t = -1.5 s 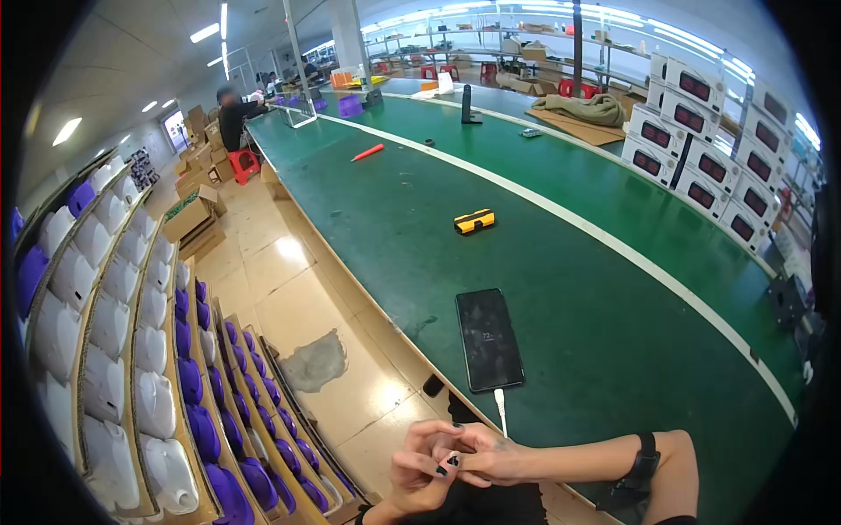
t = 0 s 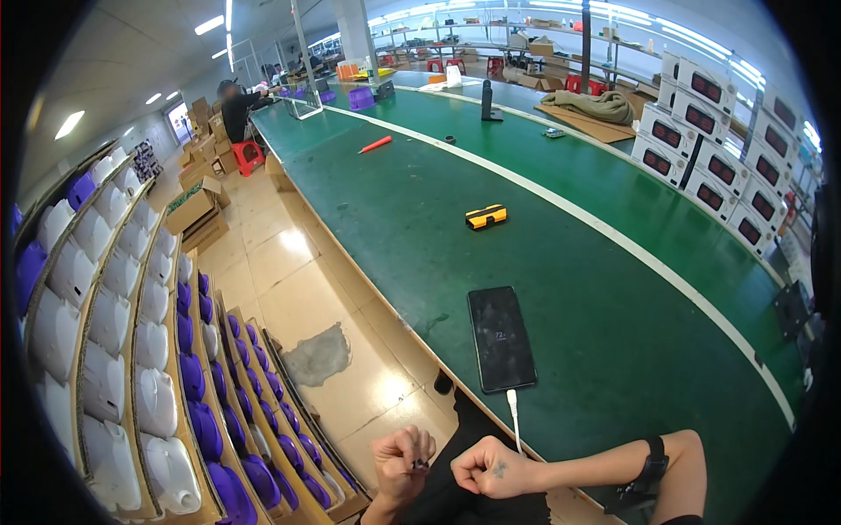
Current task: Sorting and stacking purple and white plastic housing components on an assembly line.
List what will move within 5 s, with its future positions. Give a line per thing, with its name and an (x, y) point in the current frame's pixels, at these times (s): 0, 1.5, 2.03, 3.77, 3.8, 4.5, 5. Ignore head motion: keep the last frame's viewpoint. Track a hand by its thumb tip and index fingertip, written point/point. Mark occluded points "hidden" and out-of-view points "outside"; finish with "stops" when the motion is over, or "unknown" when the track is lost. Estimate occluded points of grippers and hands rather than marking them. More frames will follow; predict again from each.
left hand: (420, 462)/(409, 467) (459, 443)/(479, 443) (469, 451)/(490, 427) (434, 457)/(452, 456) (444, 462)/(460, 462) (419, 450)/(435, 460) (423, 439)/(437, 444)
right hand: (480, 479)/(472, 490) (462, 444)/(434, 436) (454, 460)/(430, 436) (464, 505)/(461, 499) (465, 505)/(469, 501) (476, 511)/(454, 520) (451, 508)/(432, 503)

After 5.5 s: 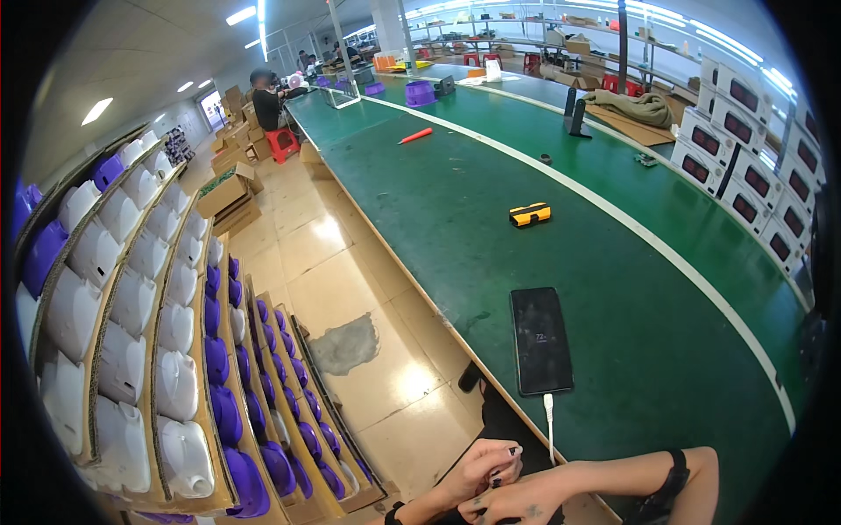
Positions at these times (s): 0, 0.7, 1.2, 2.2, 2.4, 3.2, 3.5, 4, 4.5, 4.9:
left hand: (512, 451)/(498, 470) (524, 447)/(519, 482) (506, 459)/(510, 463) (542, 508)/(567, 490) outside/(578, 511) outside outside/(552, 519) outside outside/(597, 505) (562, 524)/(592, 503)
right hand: outside outside (491, 482)/(481, 474) (502, 422)/(488, 444) (484, 455)/(496, 489) (472, 448)/(496, 476) (478, 427)/(479, 449) (469, 434)/(476, 465) (489, 421)/(536, 448) (490, 418)/(533, 445)

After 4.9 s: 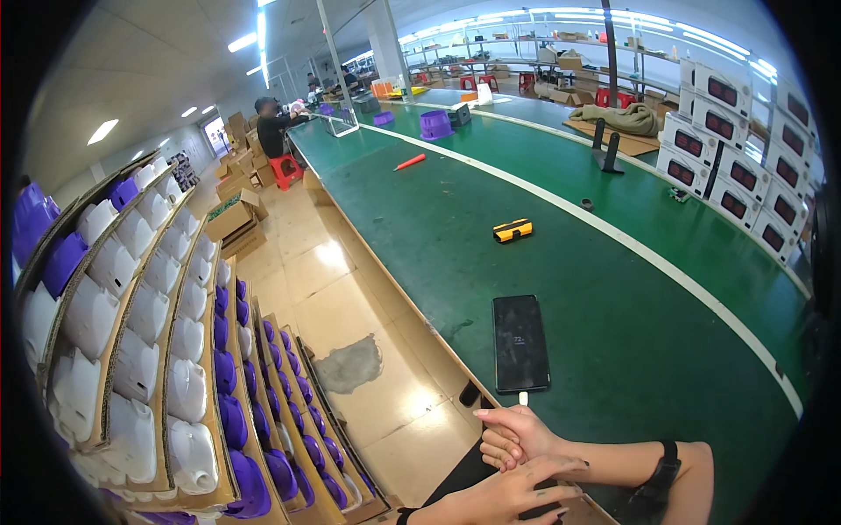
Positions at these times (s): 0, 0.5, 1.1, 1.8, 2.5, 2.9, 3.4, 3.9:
left hand: (556, 513)/(583, 490) (476, 477)/(480, 462) (457, 452)/(460, 443) (497, 427)/(499, 423) (530, 227)/(527, 213) (478, 256)/(470, 236) (489, 257)/(477, 240) (490, 273)/(488, 256)
right hand: (481, 411)/(522, 436) (465, 420)/(451, 453) (454, 427)/(434, 465) (512, 411)/(485, 454) (596, 217)/(597, 224) (604, 261)/(606, 242) (617, 265)/(614, 248) (620, 273)/(627, 249)

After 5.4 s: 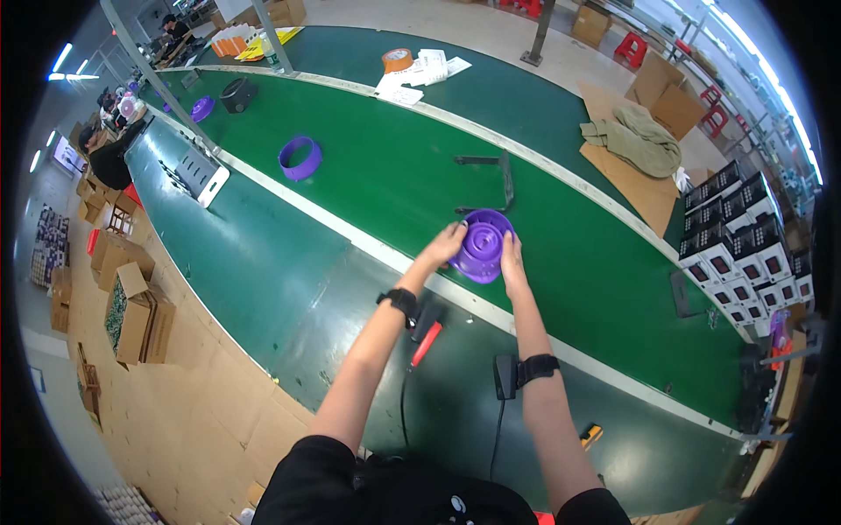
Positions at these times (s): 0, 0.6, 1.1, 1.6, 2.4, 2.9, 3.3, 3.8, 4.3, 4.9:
purple cylindrical plastic housing: (482, 245) (488, 258) (447, 513) outside hidden hidden hidden hidden hidden hidden
left hand: (466, 222)/(460, 221) (462, 258)/(451, 231) outside/(348, 507) outside unknown
right hand: (516, 234)/(519, 235) (550, 267)/(538, 236) (572, 486)/(536, 425) outside unknown

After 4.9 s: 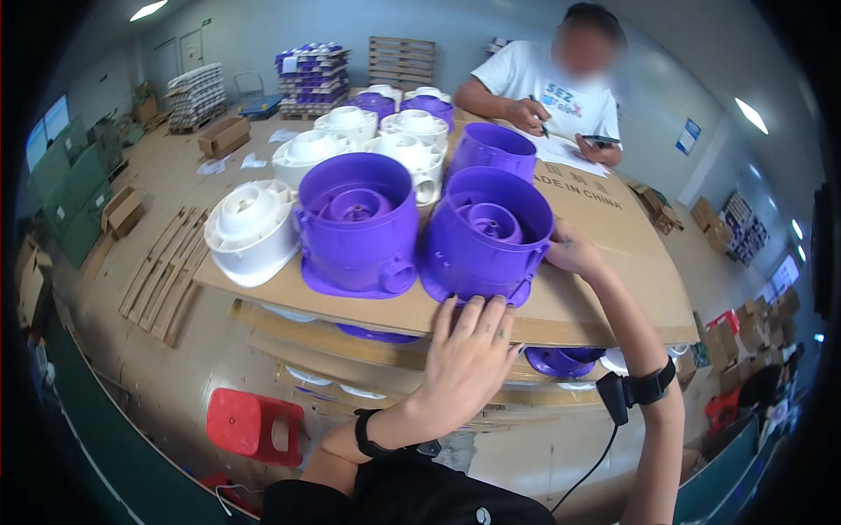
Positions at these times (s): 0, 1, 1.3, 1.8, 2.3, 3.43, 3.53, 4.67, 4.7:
left hand: (514, 352)/(509, 309) (623, 522)/outside outside outside (680, 507)/(677, 509) (678, 501)/(688, 491) stops
right hand: (530, 239)/(524, 221) outside outside unknown

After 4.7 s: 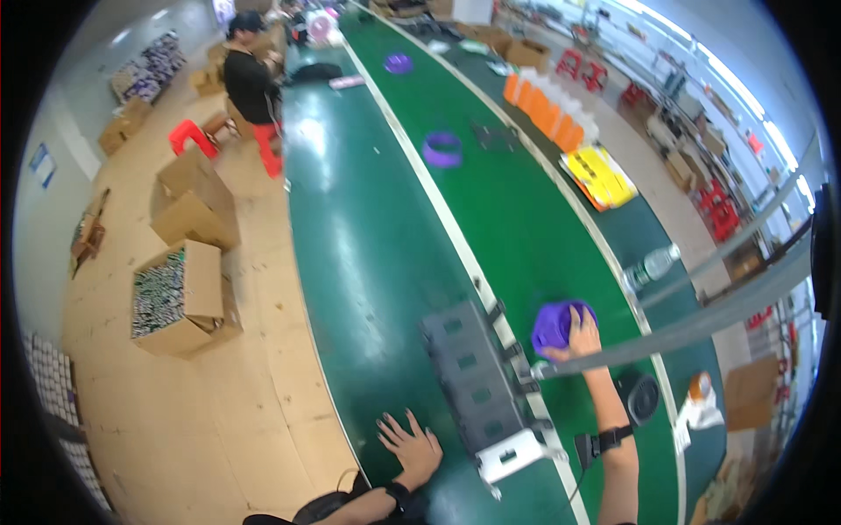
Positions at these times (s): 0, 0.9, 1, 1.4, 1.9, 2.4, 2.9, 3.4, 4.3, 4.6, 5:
purple plastic ring: (566, 327) (663, 417) (679, 474) hidden hidden hidden hidden hidden hidden hidden hidden
purple plastic housing base: (556, 332) (650, 411) (672, 455) hidden hidden hidden hidden hidden hidden hidden hidden
left hand: (429, 433)/(406, 412) (443, 425)/(423, 403) (434, 417)/(413, 396) outside/(556, 516) outside outside outside (425, 480)/(417, 476) (297, 386)/(309, 376) (293, 329)/(305, 323) (288, 231)/(299, 227)
right hand: (547, 350)/(576, 307) (629, 429)/(670, 403) (635, 476)/(678, 458) unknown

